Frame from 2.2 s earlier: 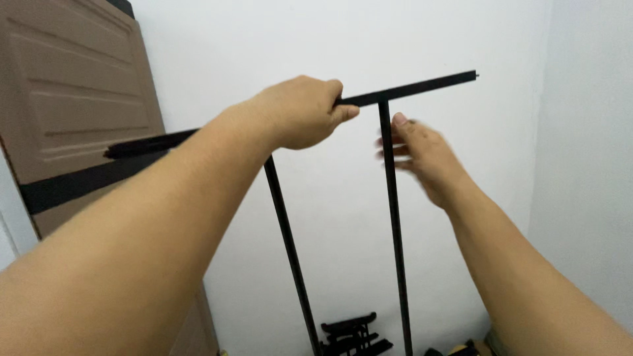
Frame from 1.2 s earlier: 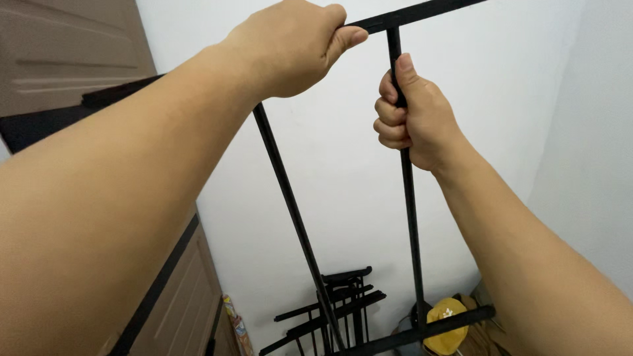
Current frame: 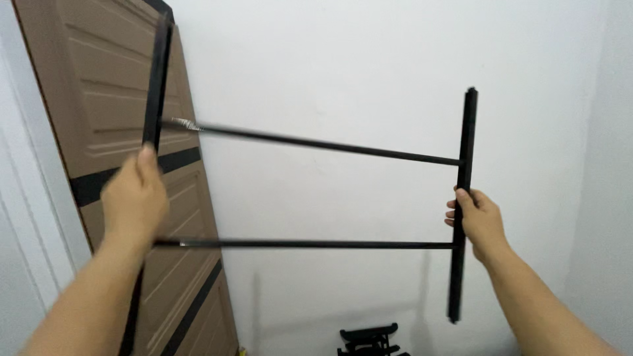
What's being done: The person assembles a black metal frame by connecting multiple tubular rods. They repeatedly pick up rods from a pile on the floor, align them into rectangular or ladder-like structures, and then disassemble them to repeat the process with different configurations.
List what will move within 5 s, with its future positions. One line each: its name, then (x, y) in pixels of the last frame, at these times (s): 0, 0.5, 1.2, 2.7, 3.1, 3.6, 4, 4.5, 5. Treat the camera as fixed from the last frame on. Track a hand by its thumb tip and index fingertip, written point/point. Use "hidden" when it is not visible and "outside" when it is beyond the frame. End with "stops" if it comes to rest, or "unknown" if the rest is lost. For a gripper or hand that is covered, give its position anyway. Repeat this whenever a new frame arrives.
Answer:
black ladder-like rack frame: (316, 193) (344, 229) (404, 291) (433, 291) (366, 266) (388, 272) (390, 280) (376, 226) (329, 200)
left hand: (147, 151)/(155, 180) (221, 288)/(205, 293) (381, 151)/(344, 144) (368, 175)/(363, 190) (343, 152)/(315, 164) (339, 150)/(310, 163) (337, 156)/(311, 167) (281, 153)/(267, 173) (186, 199)/(195, 235)
right hand: (458, 192)/(452, 194) (455, 127)/(452, 126) (380, 157)/(372, 146) (360, 187)/(369, 220) (469, 151)/(477, 145) (420, 153)/(407, 180) (419, 158)/(418, 190) (428, 189)/(439, 177) (464, 213)/(463, 216)

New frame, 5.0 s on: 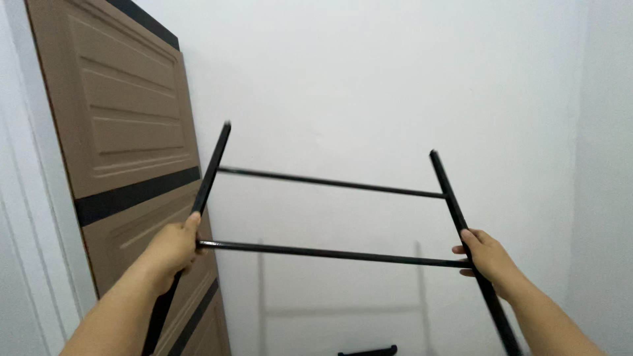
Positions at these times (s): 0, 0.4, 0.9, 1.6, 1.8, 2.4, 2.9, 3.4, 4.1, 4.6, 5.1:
black ladder-like rack frame: (334, 220) (328, 232) (340, 216) (337, 223) (338, 219) (340, 208) (329, 195) (337, 196) (343, 201) (354, 226) (349, 299)
left hand: (195, 219)/(203, 254) (186, 241)/(184, 267) (196, 224)/(184, 256) (180, 227)/(190, 251) (186, 231)/(194, 256) (179, 224)/(189, 244) (167, 177)/(177, 189) (182, 195)/(188, 210) (187, 208)/(210, 219) (214, 218)/(227, 219) (308, 247)/(308, 241)
right hand: (466, 233)/(465, 235) (471, 223)/(468, 237) (476, 202)/(473, 216) (473, 205)/(474, 222) (478, 197)/(472, 214) (479, 180)/(483, 192) (471, 196)/(473, 209) (480, 186)/(476, 196) (488, 193)/(468, 200) (465, 251)/(476, 258) (405, 289)/(399, 285)

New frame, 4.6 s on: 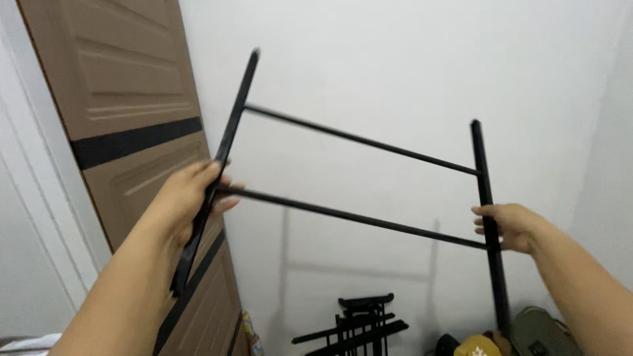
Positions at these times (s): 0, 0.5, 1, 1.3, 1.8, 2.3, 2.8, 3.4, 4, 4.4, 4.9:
black ladder-like rack frame: (361, 180) (355, 250) (338, 281) (322, 294) (319, 301) (327, 296) (335, 315) (328, 340) outside stops
left hand: (213, 165)/(227, 169) (312, 198)/(312, 193) (328, 232)/(325, 229) (323, 262)/(320, 258) (328, 304)/(323, 298) (334, 313)/(334, 301) (339, 340)/(341, 325) outside/(323, 348) outside outside outside
right hand: (473, 210)/(482, 218) (410, 244)/(403, 241) (346, 237)/(340, 230) (335, 258)/(332, 257) (340, 297)/(343, 302) (351, 315)/(352, 315) (355, 343)/(358, 344) outside outside outside outside

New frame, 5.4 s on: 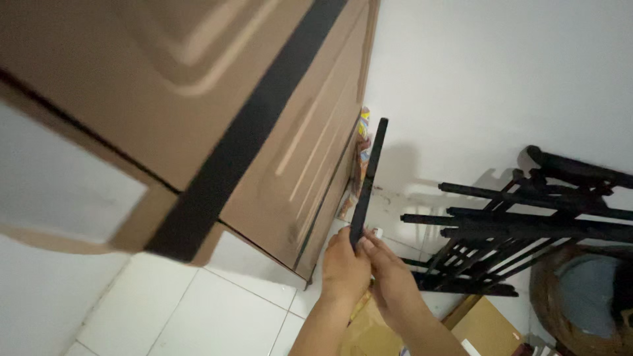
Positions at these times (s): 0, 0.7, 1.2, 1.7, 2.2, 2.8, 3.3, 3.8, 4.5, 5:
black ladder-like rack frame: (356, 247) (435, 229) outside hidden hidden hidden hidden hidden hidden hidden
left hand: (362, 239)/(357, 230) (460, 206)/(446, 184) unknown
right hand: (371, 244)/(362, 239) (483, 209)/(448, 178) unknown

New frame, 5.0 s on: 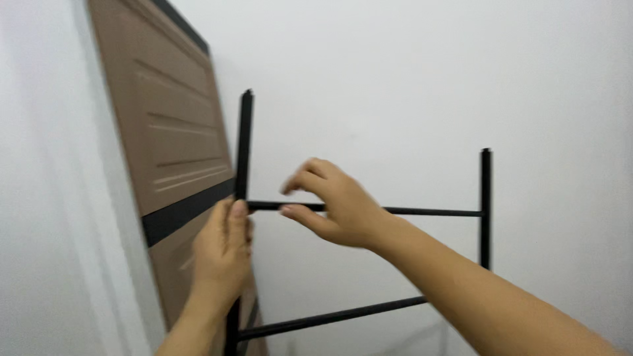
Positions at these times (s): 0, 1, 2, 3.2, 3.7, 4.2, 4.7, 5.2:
black ladder-like rack frame: (361, 260) (372, 242) (342, 236) (456, 239) (502, 245) (513, 268) (476, 271) (491, 261)
left hand: (241, 204)/(251, 219) (234, 166)/(250, 191) (175, 199)/(203, 217) (411, 172)/(392, 150) (480, 162)/(462, 177) (488, 170)/(474, 202) (478, 176)/(455, 189) (570, 218)/(571, 243)
right hand: (283, 213)/(286, 196) (251, 319)/(261, 307) (475, 159)/(476, 167) (470, 124)/(470, 144) (525, 127)/(517, 150) (532, 148)/(526, 171) (510, 148)/(508, 171) (502, 139)/(500, 158)

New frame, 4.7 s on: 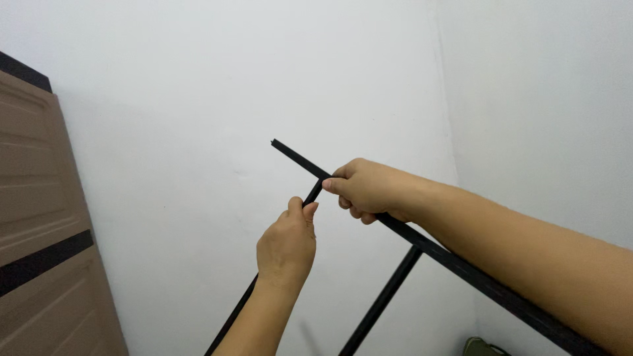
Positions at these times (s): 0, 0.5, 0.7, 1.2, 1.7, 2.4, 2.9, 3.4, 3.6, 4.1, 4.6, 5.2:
black ladder-like rack frame: (316, 297) (333, 282) (332, 291) (321, 302) (310, 294) (318, 222) (328, 206) (310, 235) (311, 244) (308, 271) (291, 283) (277, 274)
left hand: (314, 207)/(301, 220) (365, 238)/(381, 255) (385, 255)/(402, 274) (370, 249)/(367, 263) (367, 265)/(351, 268) (195, 311)/(184, 324) (158, 303)/(176, 316) (135, 313)/(146, 334) (134, 339)/(157, 348) (142, 334)/(154, 347) (95, 348)/(114, 355) (62, 344)/(83, 351)
right hand: (327, 183)/(332, 201) (328, 173)/(332, 189) (326, 176)/(330, 190) (342, 196)/(340, 209) (333, 201)/(338, 215) (428, 156)/(402, 156) (447, 169)/(429, 168) (442, 208)/(434, 207) (444, 205)/(434, 204) (440, 247)/(446, 235) (443, 248)/(432, 251) (431, 229)/(418, 235)

